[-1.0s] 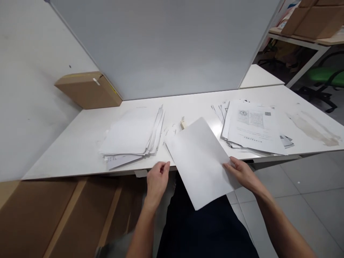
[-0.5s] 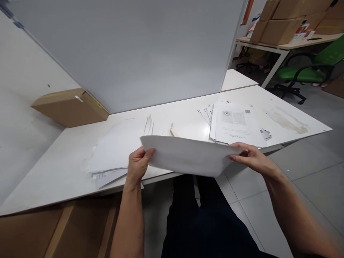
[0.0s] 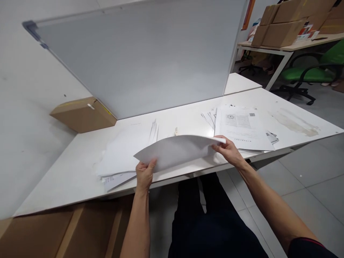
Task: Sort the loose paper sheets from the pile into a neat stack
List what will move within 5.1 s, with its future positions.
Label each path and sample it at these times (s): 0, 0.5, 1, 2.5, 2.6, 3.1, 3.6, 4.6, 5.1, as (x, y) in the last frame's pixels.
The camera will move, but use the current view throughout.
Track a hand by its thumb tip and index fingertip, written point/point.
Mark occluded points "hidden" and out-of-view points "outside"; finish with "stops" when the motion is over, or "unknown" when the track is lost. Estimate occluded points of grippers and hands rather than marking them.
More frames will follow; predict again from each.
blank white paper sheets: (180, 150) (185, 148) (178, 145) hidden (183, 130) (185, 131) (220, 177) (221, 166) (232, 139)
left hand: (155, 158)/(152, 154) (151, 156)/(149, 155) (151, 150)/(148, 148) unknown
right hand: (213, 145)/(211, 139) (218, 142)/(216, 138) (213, 141)/(212, 141) (219, 146)/(219, 133) (214, 138)/(214, 126) (206, 139)/(202, 139) (229, 166)/(227, 171) (228, 157)/(225, 161) (246, 138)/(245, 140)

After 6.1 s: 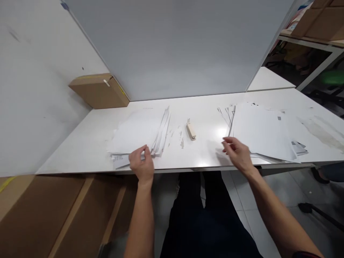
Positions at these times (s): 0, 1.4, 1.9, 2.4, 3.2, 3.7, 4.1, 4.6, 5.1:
blank white paper sheets: (137, 131) (183, 140) (203, 153) (201, 152) (198, 155) (202, 163) (196, 141) (201, 125) (200, 122)
left hand: (151, 150)/(151, 146) (196, 175)/(198, 170) (153, 145)/(147, 143) unknown
right hand: (224, 143)/(223, 140) (198, 154)/(192, 156) (216, 166)/(211, 166) (217, 168)/(211, 164) (213, 164)/(205, 164) (217, 173)/(211, 169) (226, 161)/(218, 155) (221, 136)/(215, 130) (219, 136)/(214, 137)

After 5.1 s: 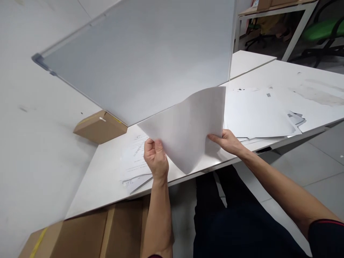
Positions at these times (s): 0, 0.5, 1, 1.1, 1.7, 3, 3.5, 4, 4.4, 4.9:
blank white paper sheets: (187, 128) (181, 124) (229, 178) (229, 176) (231, 166) (206, 106) (211, 106) (255, 111) stops
printed sheets with diagonal watermark: (133, 158) (133, 158) (133, 158) (133, 158) (133, 158) (133, 158) (133, 158) (133, 158) (133, 158) (141, 148)
left hand: (156, 139)/(155, 137) (162, 141)/(158, 139) (193, 161)/(181, 149) (193, 158)/(182, 146) (183, 147)/(187, 136) (179, 134)/(177, 126) (178, 140)/(178, 136) (145, 163)/(141, 159) (158, 167)/(152, 161) (152, 167)/(152, 165)
right hand: (209, 135)/(206, 136) (213, 139)/(212, 143) (244, 171)/(237, 172) (244, 168)/(237, 168) (245, 159)/(238, 160) (233, 130)/(227, 128) (237, 122)/(234, 125) (269, 109)/(278, 104) (225, 136)/(222, 129) (199, 163)/(193, 159)

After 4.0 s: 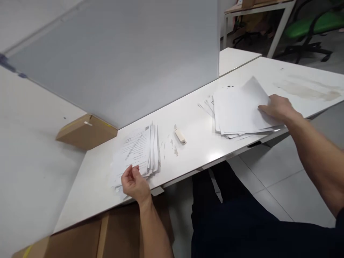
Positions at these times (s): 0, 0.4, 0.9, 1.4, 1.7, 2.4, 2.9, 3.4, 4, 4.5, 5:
blank white paper sheets: (245, 108) (237, 110) stops
printed sheets with diagonal watermark: (132, 152) (132, 152) (131, 153) (160, 159) (186, 157) (189, 160) (181, 156) (198, 156) (205, 155) (183, 136) (176, 128)
printed sheet with seal and QR code: hidden hidden hidden hidden hidden hidden (141, 161) (147, 159) (134, 159) (132, 163) (132, 163)
left hand: (137, 168)/(132, 165) (151, 171)/(145, 165) (145, 171)/(145, 169) (188, 181)/(191, 178) (158, 178)/(158, 176) (150, 169)/(151, 170) (196, 181)/(199, 182) (188, 176)/(188, 168) (138, 185)/(140, 173) (160, 152)/(156, 142) (152, 144)/(144, 132)
right hand: (257, 105)/(264, 100) (216, 134)/(214, 128) (192, 163)/(187, 160) (184, 159)/(182, 163) (203, 158)/(201, 161) (209, 162)/(208, 167) (209, 160)/(204, 167) (219, 159)/(214, 158) (226, 157)/(220, 155) (220, 147)/(215, 147) (200, 129)/(194, 121)

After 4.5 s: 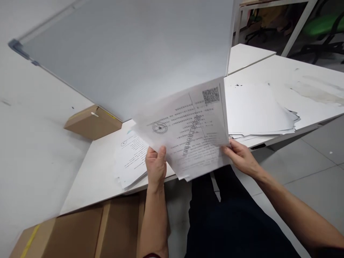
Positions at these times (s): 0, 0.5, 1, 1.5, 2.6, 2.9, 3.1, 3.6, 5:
printed sheets with diagonal watermark: (187, 133) (181, 124) (179, 120) (170, 123) (181, 145) (194, 142) (218, 156) (222, 168) (253, 109)
left hand: (163, 147)/(159, 137) (156, 138)/(148, 126) (155, 141)/(149, 129) (151, 141)/(127, 133) (174, 157)/(174, 156) (169, 154)/(170, 154) (175, 151)/(176, 150) (181, 144)/(182, 135) (159, 160)/(149, 157)
right hand: (223, 147)/(218, 146) (205, 127)/(199, 119) (205, 130)/(198, 124) (210, 113)/(206, 118) (213, 129)/(213, 135) (221, 130)/(232, 136) (239, 157)/(243, 166) (240, 165)/(233, 171) (270, 105)/(280, 106)

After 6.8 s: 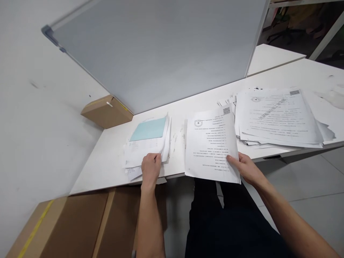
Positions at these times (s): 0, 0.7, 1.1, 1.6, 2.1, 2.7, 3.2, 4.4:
printed sheet with seal and QR code: (212, 144) (211, 143) (214, 141) stops
light blue paper: (149, 129) (150, 131) (133, 131) (171, 123) (177, 123) stops
left hand: (159, 155)/(161, 157) (163, 142)/(161, 136) (126, 141)/(128, 142) (167, 134)/(170, 131) (165, 149)/(161, 149) (164, 164)/(159, 160) (151, 161)/(150, 158) (154, 156)/(156, 157)

